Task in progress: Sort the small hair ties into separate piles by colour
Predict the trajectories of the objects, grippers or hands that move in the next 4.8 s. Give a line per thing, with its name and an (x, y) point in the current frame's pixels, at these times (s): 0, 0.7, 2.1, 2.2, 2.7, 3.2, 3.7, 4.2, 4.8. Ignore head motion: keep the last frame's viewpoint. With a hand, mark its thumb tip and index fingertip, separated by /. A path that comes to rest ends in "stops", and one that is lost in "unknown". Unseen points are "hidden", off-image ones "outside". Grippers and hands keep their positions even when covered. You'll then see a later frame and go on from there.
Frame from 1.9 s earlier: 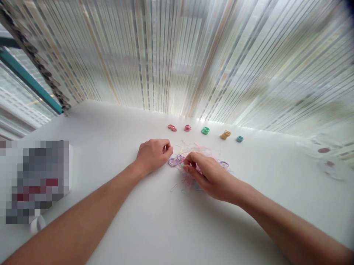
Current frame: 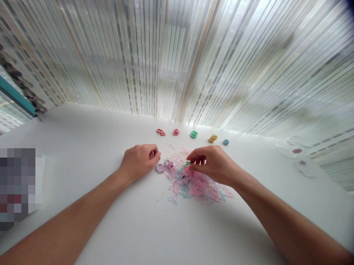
green hair tie: (188, 163) (185, 166) (200, 124) (196, 127) (195, 131) stops
right hand: (191, 167)/(188, 164) (192, 167)/(188, 169) (203, 127)/(201, 129) (200, 128)/(198, 129) (198, 130)/(196, 132) (201, 127)/(199, 129) (202, 127)/(200, 130) (209, 126)/(209, 130) (215, 153)/(216, 157)

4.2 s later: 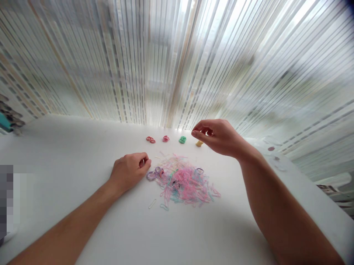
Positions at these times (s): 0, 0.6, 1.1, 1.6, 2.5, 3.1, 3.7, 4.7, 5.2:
snapped green hair tie: hidden hidden hidden hidden (181, 171) (176, 171) (171, 170) (172, 175) (173, 176)
right hand: (194, 133)/(195, 137) (200, 158)/(202, 162) (176, 181)/(169, 182) (175, 184)/(169, 187) (176, 158)/(180, 161) (176, 165)/(172, 165) (174, 174)/(169, 164) (177, 179)/(170, 180) (173, 183)/(168, 178)

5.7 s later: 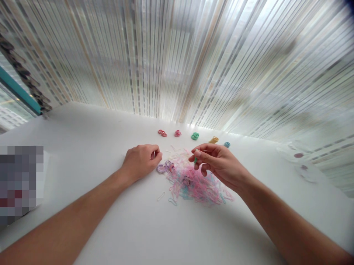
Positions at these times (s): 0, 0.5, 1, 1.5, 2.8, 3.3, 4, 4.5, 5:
snapped green hair tie: (196, 159) (199, 151) (207, 137) (196, 137) (194, 142) stops
right hand: (194, 153)/(193, 155) (196, 151)/(193, 146) (207, 140)/(208, 139) (199, 137)/(195, 138) (199, 146)/(196, 145) (198, 143)/(196, 145) (200, 142)/(199, 144) (202, 139)/(202, 142) (219, 144)/(221, 151)

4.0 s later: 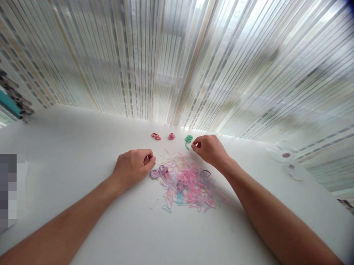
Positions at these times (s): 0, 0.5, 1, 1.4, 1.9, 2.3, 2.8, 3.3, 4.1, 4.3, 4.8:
purple hair tie: (206, 174) (206, 174) (206, 174) (206, 174) (206, 174) (206, 174) (206, 174) (205, 173) (215, 160) (216, 161) (212, 162)
right hand: (195, 145)/(193, 147) (196, 142)/(196, 145) (212, 147)/(215, 154) (220, 158)/(218, 162) (220, 161)/(216, 170) (218, 163)/(215, 172) (211, 171)/(211, 174) (209, 180)/(206, 178) (218, 158)/(217, 162) stops

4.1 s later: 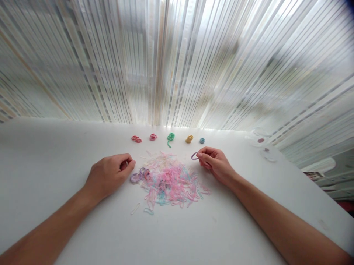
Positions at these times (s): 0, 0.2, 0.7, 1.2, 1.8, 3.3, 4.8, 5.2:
purple hair tie: (195, 156) (195, 156) (192, 158) (193, 157) (194, 154) (193, 151) (201, 151) (202, 150)
right hand: (197, 154)/(198, 158) (196, 154)/(197, 158) (195, 156)/(196, 159) (195, 156)/(197, 158) (196, 153)/(198, 157) (197, 147)/(199, 148) stops

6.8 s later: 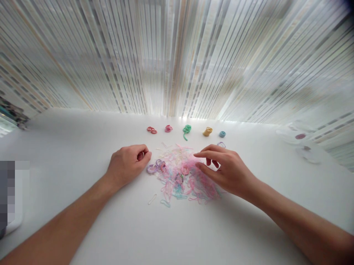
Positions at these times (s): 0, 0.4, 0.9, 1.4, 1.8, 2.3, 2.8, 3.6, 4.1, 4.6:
purple hair tie: (152, 169) (152, 169) (152, 169) (152, 169) (152, 169) (150, 170) (158, 164) (194, 160) (203, 160) (209, 157)
right hand: (198, 164)/(194, 161) (193, 176)/(188, 179) (191, 177)/(187, 179) (189, 177)/(184, 176) (164, 174)/(159, 174) (156, 174)/(152, 177) (161, 161)/(165, 165) (192, 164)/(194, 162) (203, 163)/(201, 160) (209, 155)/(204, 155)

